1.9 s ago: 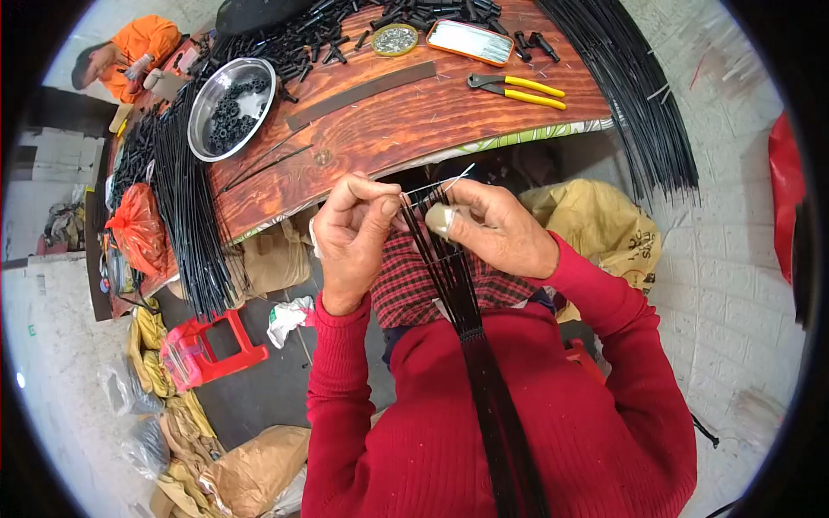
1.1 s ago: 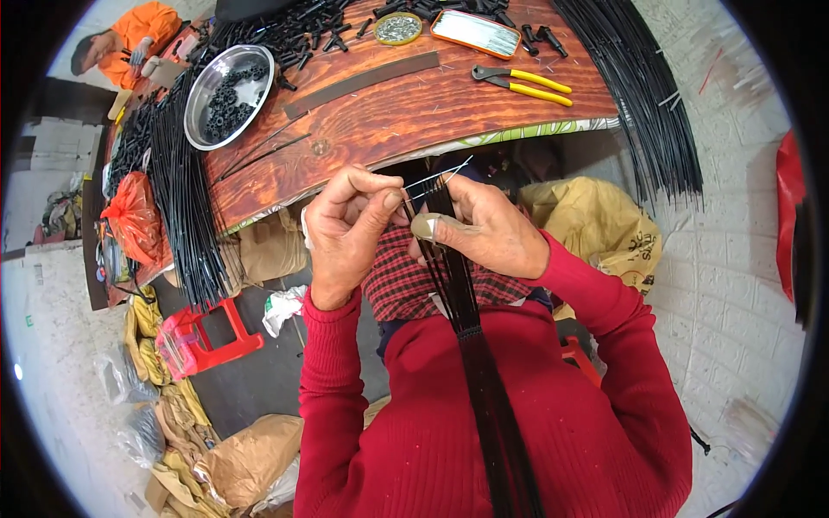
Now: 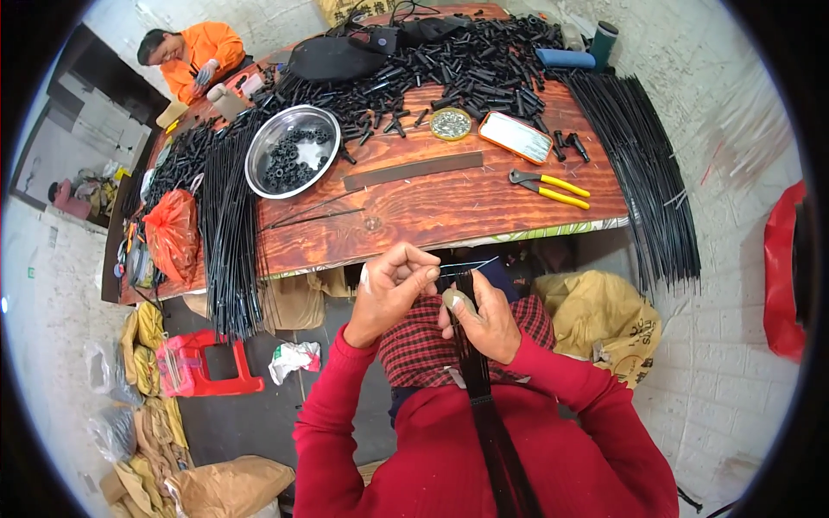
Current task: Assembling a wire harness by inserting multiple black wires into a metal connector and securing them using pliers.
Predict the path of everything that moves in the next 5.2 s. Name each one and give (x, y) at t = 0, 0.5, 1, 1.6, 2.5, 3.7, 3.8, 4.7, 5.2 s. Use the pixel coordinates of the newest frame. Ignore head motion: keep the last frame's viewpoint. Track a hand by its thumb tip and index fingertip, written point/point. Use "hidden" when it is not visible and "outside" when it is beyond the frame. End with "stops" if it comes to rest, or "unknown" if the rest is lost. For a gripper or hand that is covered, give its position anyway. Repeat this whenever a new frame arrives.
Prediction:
bundle of long black rods: (479, 395) (480, 371) (485, 347) (486, 296) (480, 383) (486, 394) stops
thin silver wire: (462, 264) (477, 251) hidden hidden (474, 254) (463, 270) (463, 270) (470, 261) (468, 262)
short black plastic sleeve: hidden hidden hidden hidden hidden (430, 249) (430, 252) (439, 254) (446, 254)
black plastic stepped cap: hidden hidden hidden hidden (407, 201) (398, 253) (399, 256) (414, 257) (415, 258)
left hand: (431, 270)/(433, 262) (406, 130)/(411, 127) (448, 110)/(440, 102) (456, 99)/(449, 93) (411, 202)/(410, 192) (417, 245)/(430, 232) (418, 248)/(431, 235) (434, 250)/(444, 250) (436, 252)/(448, 249)
right hand: (452, 297)/(448, 290) (469, 273)/(470, 276) (486, 254)/(485, 249) (488, 246)/(485, 239) (473, 280)/(472, 272) (461, 298)/(458, 296) (461, 298)/(458, 296) (470, 288)/(464, 286) (469, 287)/(463, 284)

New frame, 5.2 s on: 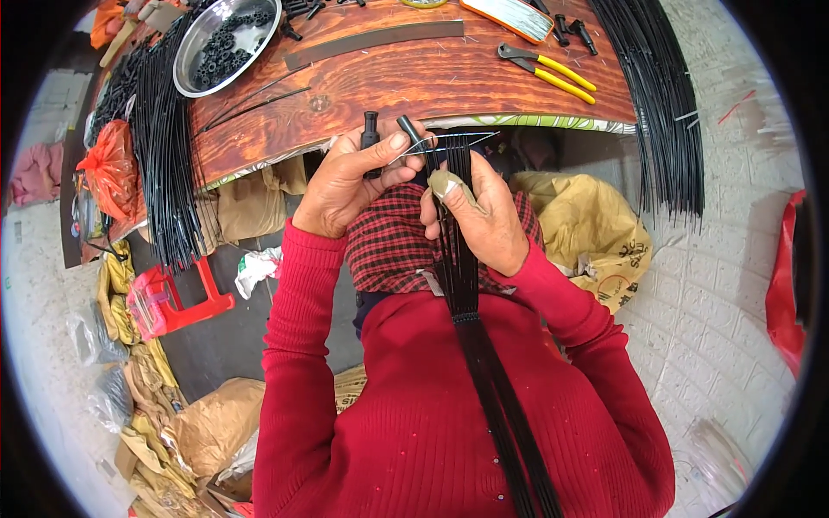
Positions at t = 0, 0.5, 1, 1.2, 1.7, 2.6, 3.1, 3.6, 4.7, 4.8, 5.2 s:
bundle of long black rods: (464, 316) (464, 316) (466, 315) (466, 320) (464, 323) (465, 317) (467, 319) (470, 318) (474, 323) (476, 320) (480, 326)
thin silver wire: (443, 142) (440, 141) (446, 141) (448, 144) (446, 148) (443, 140) (435, 144) (433, 144) (425, 152) stops
short black plastic sleeve: (412, 133) (407, 131) (411, 129) (412, 132) (404, 135) (406, 140) (403, 142) (397, 141) (392, 144) (391, 145) (391, 156)
black plastic stepped cap: (370, 139) (370, 138) (375, 136) (370, 141) (366, 145) (367, 150) (349, 174) (354, 167) (345, 170) (344, 168) (342, 176)
left hand: (398, 129)/(415, 128) (396, 125)/(412, 126) (400, 128)/(416, 121) (400, 134)/(416, 121) (392, 135)/(408, 130) (397, 142)/(412, 137) (401, 176)/(409, 144) (398, 164)/(400, 140) (391, 169)/(396, 141) (392, 166)/(396, 140) (385, 178)/(392, 151)
right hand: (443, 176)/(435, 172) (439, 178)/(431, 173) (445, 176)/(437, 172) (446, 181)/(438, 176) (441, 182)/(436, 179) (432, 180)/(419, 170) (427, 186)/(420, 176) (424, 188)/(417, 179) (427, 188)/(406, 188) (428, 187)/(405, 187) (438, 187)/(406, 209)

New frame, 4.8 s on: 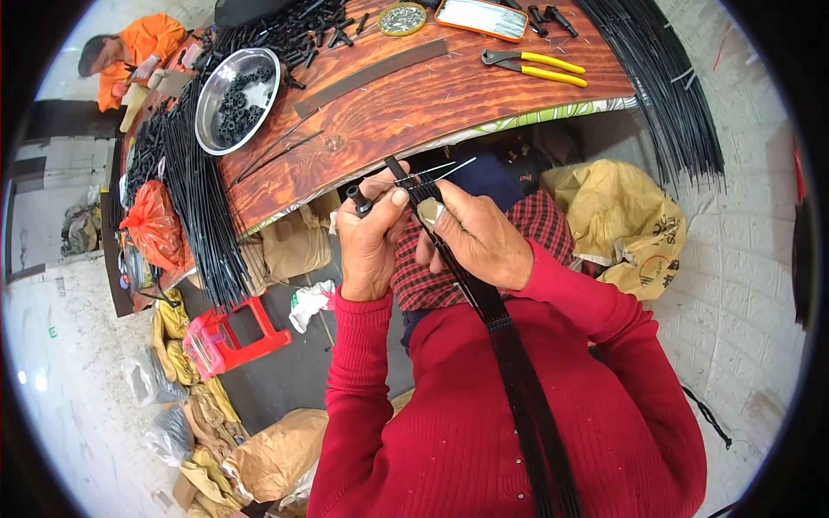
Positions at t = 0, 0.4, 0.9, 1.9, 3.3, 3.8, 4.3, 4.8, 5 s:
bundle of long black rods: (499, 321) (503, 326) (501, 322) (506, 316) (491, 345) (494, 337) (496, 332) stops
short black plastic sleeve: (398, 172) (400, 182) (399, 184) (398, 171) (425, 179) (411, 185) (416, 181) (417, 175) (421, 172)
black plastic stepped cap: (360, 201) (360, 208) (363, 210) (363, 192) hidden (369, 214) (361, 213) (374, 203) (384, 189)
left hand: (401, 191)/(402, 167) (397, 203)/(401, 177) (397, 210)/(403, 179) (398, 197)/(403, 167) (412, 199)/(415, 176) (407, 203)/(402, 193) (401, 204)/(402, 198) (412, 195)/(410, 192) (409, 186)/(414, 186)
right hand: (431, 205)/(418, 208) (441, 203)/(421, 228) (438, 205)/(420, 231) (440, 195)/(416, 215) (440, 208)/(421, 198) (443, 213)/(419, 209) (447, 211)/(419, 203) (445, 201)/(422, 199) (446, 197)/(422, 196)

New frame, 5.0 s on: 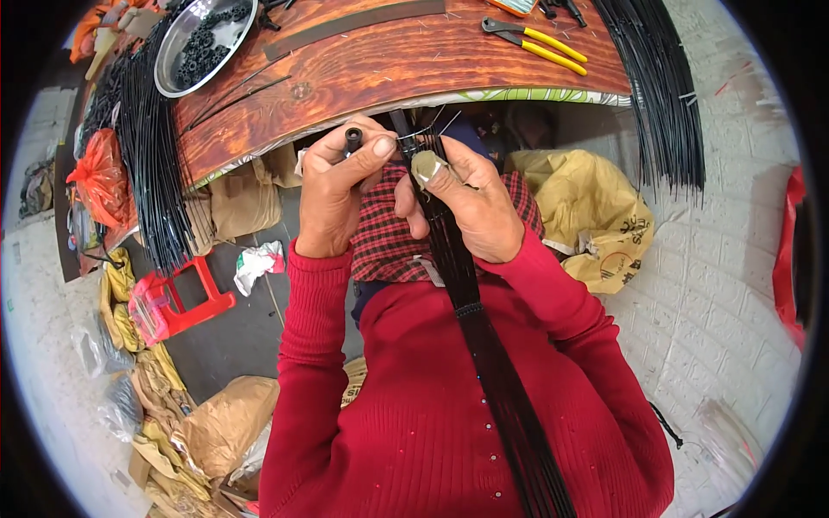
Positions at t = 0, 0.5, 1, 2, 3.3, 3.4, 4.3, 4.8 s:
thin silver wire: (420, 132) (416, 128) (408, 135) (377, 146) (368, 148) (365, 149) (362, 155) (360, 158)
short black plastic sleeve: (402, 127) (400, 121) (394, 128) (364, 146) (361, 152) (359, 153) (354, 166) hidden
black plastic stepped cap: (354, 142) (356, 133) (334, 136) (322, 115) (333, 117) (332, 116) (327, 130) (326, 137)
left hand: (384, 141)/(388, 142) (379, 137)/(388, 130) (329, 126)/(354, 98) (306, 113)/(342, 85) (332, 125)/(350, 92) (332, 126)/(349, 89) (332, 146)/(343, 104) (354, 184)/(337, 115)
right hand: (428, 158)/(397, 155) (426, 152)/(394, 150) (419, 159)/(389, 155) (389, 167)/(366, 170) (384, 165)/(359, 170) (382, 165)/(359, 171) (381, 172)/(351, 175) (377, 177)/(346, 156)

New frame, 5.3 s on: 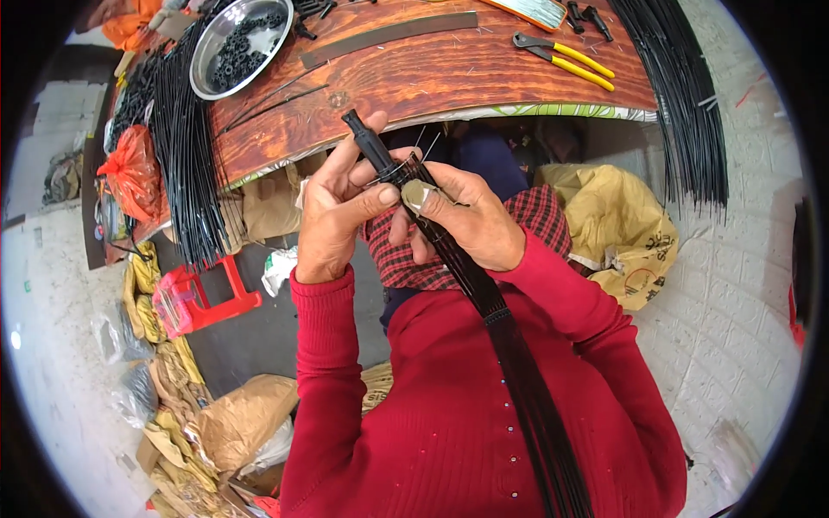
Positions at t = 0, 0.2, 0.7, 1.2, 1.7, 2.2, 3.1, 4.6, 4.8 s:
bundle of long black rods: (495, 316) (502, 317) (503, 317) (503, 317) (492, 308) (466, 143) (394, 120) (402, 152) (402, 149)
thin silver wire: (402, 164) (405, 165) (404, 162) (410, 159) (424, 136) hidden hidden (404, 51) (409, 47)
black plastic stepped cap: (369, 142) (368, 146) (357, 149) (370, 146) (393, 113) (451, 19) (366, 12) (347, 26) (351, 27)
left hand: (401, 190)/(378, 120) (400, 191)/(375, 122) (376, 181)/(366, 129) (382, 176)/(392, 141) (391, 141)/(419, 117) (437, 295)/(415, 135) (380, 56)/(370, 37) (364, 71)/(348, 46) (367, 70)/(351, 46)
right hand: (417, 186)/(388, 171) (412, 189)/(388, 190) (407, 193)/(386, 202) (416, 187)/(392, 190) (426, 156)/(408, 155) (461, 59)/(450, 52) (390, 75)/(402, 30) (403, 96)/(407, 81) (409, 89)/(407, 80)

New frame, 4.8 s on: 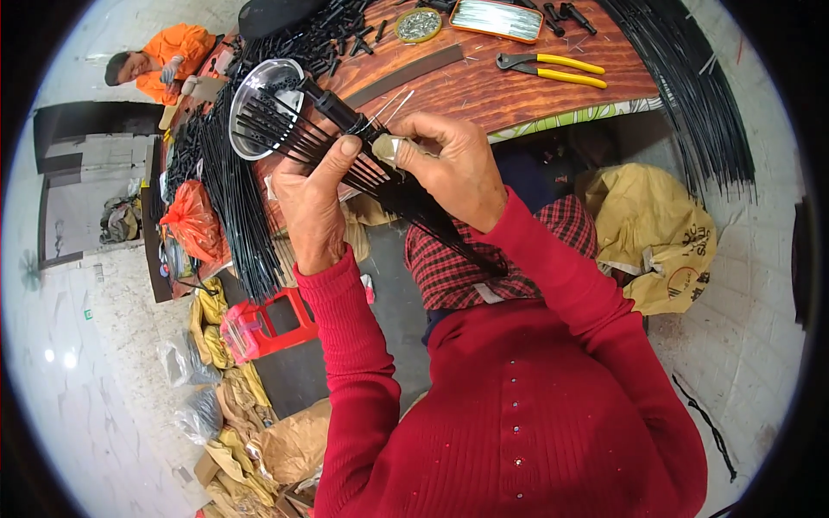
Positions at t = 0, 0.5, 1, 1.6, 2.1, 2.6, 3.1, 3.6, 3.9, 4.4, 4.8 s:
bundle of long black rods: (395, 197) (395, 198) (394, 204) (392, 209) (394, 209) (390, 207) (384, 210) (379, 211) (377, 209) (384, 197) (402, 195)
thin silver wire: (383, 110) (380, 114) (382, 114) (384, 125) (386, 119) (380, 122) (375, 129) (376, 133) (369, 136) (362, 121) (388, 113)
black plastic stepped cap: (333, 106) (336, 109) (337, 112) (340, 123) (339, 115) (339, 122) (328, 130) (328, 132) (322, 133) (314, 114) (342, 101)
left hand: (353, 139)/(339, 119) (354, 145)/(341, 123) (354, 144)/(339, 121) (357, 158)/(346, 130) (359, 153)/(344, 127) (353, 154)/(346, 129) (346, 166)/(340, 131) (356, 171)/(341, 138) (354, 162)/(341, 130) (341, 146)/(334, 108) (364, 134)/(353, 102)
right hand: (391, 147)/(390, 138) (389, 149)/(391, 153) (389, 149)/(395, 150) (392, 162)/(399, 161) (388, 165)/(398, 157) (381, 161)/(388, 161) (377, 177)/(383, 170) (380, 179)/(389, 169) (375, 175)/(385, 166) (372, 162)/(383, 153) (385, 156)/(403, 147)

